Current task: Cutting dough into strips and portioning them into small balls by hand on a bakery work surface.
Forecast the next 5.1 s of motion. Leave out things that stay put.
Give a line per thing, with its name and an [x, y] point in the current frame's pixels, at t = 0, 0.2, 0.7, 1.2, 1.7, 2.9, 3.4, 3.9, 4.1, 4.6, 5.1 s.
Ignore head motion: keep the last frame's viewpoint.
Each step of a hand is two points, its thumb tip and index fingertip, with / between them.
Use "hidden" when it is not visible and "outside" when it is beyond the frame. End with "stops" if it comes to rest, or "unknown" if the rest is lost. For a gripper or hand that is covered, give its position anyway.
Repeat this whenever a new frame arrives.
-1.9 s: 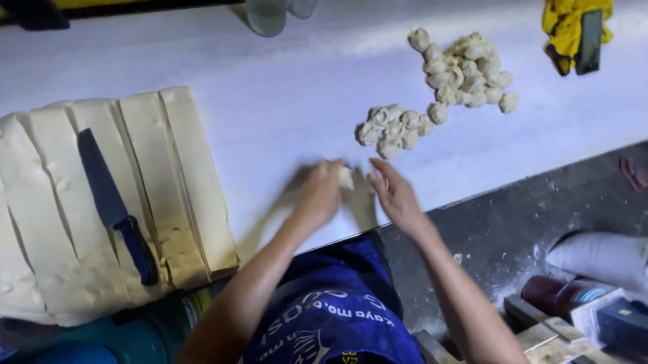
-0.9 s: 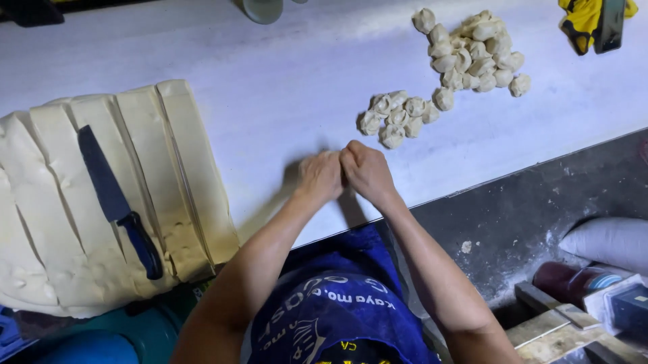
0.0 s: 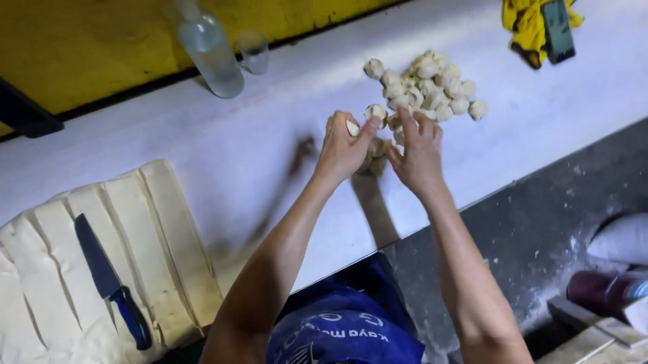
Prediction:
left hand: [373, 123]/[355, 128] [309, 166]/[315, 184] [231, 210]/[249, 232] [268, 247]/[275, 232] outside unknown
right hand: [388, 142]/[398, 109] [365, 189]/[376, 165] [314, 246]/[299, 208] [331, 328]/[324, 327] [378, 310]/[361, 302] [304, 323]/[305, 325] outside/[292, 361] [292, 342]/[289, 343] [403, 308]/[411, 320] unknown

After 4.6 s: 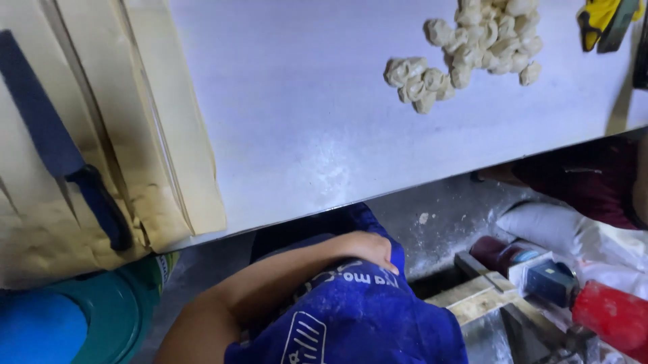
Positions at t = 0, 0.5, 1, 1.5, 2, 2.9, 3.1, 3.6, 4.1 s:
knife with blue handle: [63, 152] [63, 152] [63, 152] [72, 150] outside outside stops
long strip of dough: [184, 116] [184, 116] [184, 116] [184, 116] [184, 116] [231, 180] [167, 258] [339, 166] [332, 158]
left hand: [400, 271]/[379, 269] [380, 240]/[383, 237] [305, 238]/[315, 261] [112, 209]/[86, 222] outside [316, 204]/[312, 219] [263, 245]/[253, 224] [262, 208]/[230, 184] [324, 150]/[299, 147]

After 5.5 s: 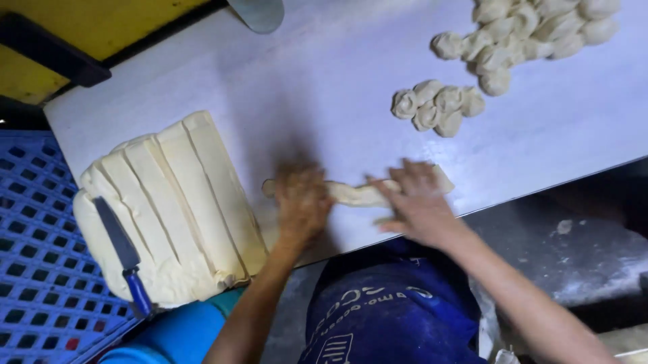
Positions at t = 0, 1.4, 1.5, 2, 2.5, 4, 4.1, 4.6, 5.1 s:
long strip of dough: [357, 192] [295, 202] [299, 197] [302, 222] [301, 218] [294, 219] [283, 222] [287, 217] [277, 225]
left hand: [334, 197]/[324, 181] [324, 176]/[321, 154] [324, 160]/[322, 135] [342, 231]/[341, 206] [343, 231]/[331, 205] [341, 216]/[334, 200] [336, 213]/[332, 205] [349, 188]/[348, 186] [323, 216]/[320, 199]
right hand: [377, 231]/[371, 183] [332, 168]/[332, 143] [330, 152]/[330, 126] [349, 225]/[350, 200] [385, 225]/[410, 197] [369, 186]/[379, 180] [345, 193]/[350, 182] [322, 255]/[319, 267] [323, 192]/[328, 189]

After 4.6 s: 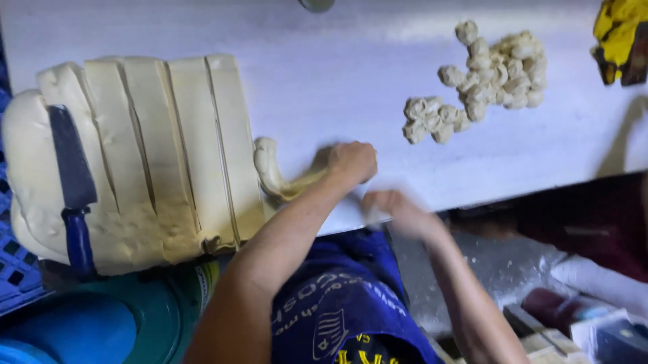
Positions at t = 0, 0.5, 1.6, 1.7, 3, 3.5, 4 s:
long strip of dough: [294, 186] [289, 187] [294, 191] [294, 193] [343, 191] [336, 190] [330, 189]
left hand: [370, 163]/[365, 164] [345, 183]/[345, 166] [283, 164]/[275, 144] [282, 169]/[272, 144] [392, 195]/[391, 171] [389, 201]/[394, 180] [393, 208]/[402, 165]
right hand: [374, 199]/[361, 215] [356, 157]/[353, 159] [301, 209]/[308, 172] [303, 204]/[304, 176] [401, 191]/[411, 171] [401, 173]/[394, 181] [438, 197]/[445, 204]

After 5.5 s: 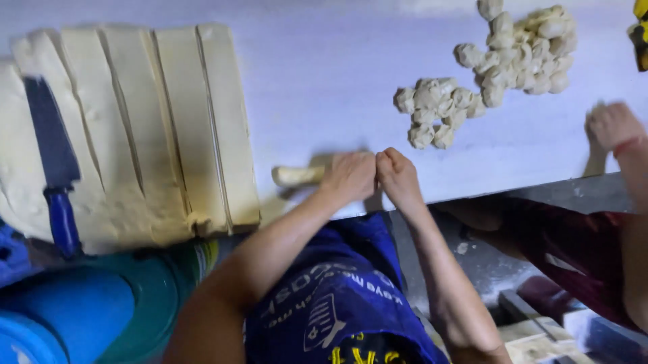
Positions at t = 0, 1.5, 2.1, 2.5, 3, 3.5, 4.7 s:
long strip of dough: [316, 175] [300, 165] [288, 130] [319, 150] [341, 151] [349, 136] hidden
left hand: [371, 181]/[369, 171] [312, 171]/[315, 153] [331, 124]/[324, 134] [319, 169]/[318, 126] [344, 186]/[356, 142] [346, 150]/[346, 144] [344, 173]/[349, 147]
right hand: [382, 154]/[379, 166] [325, 146]/[322, 146] [330, 267]/[323, 254] [351, 178]/[354, 150] [362, 144]/[357, 152] [357, 151]/[351, 155] [354, 141]/[351, 150]

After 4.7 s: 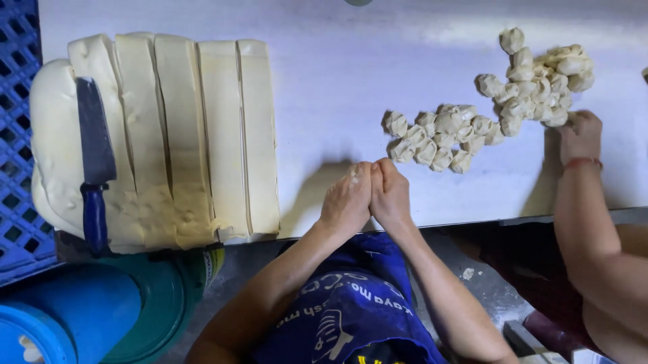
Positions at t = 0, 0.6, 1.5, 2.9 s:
small cluster of dough balls: [442, 136] [442, 136] [510, 115] [462, 123]
left hand: [364, 194]/[371, 170] [377, 98]/[362, 115] [507, 141]/[493, 96] [322, 185]/[326, 187]
right hand: [376, 165]/[371, 173] [357, 252]/[346, 246] [528, 135]/[555, 114] [324, 134]/[321, 135]

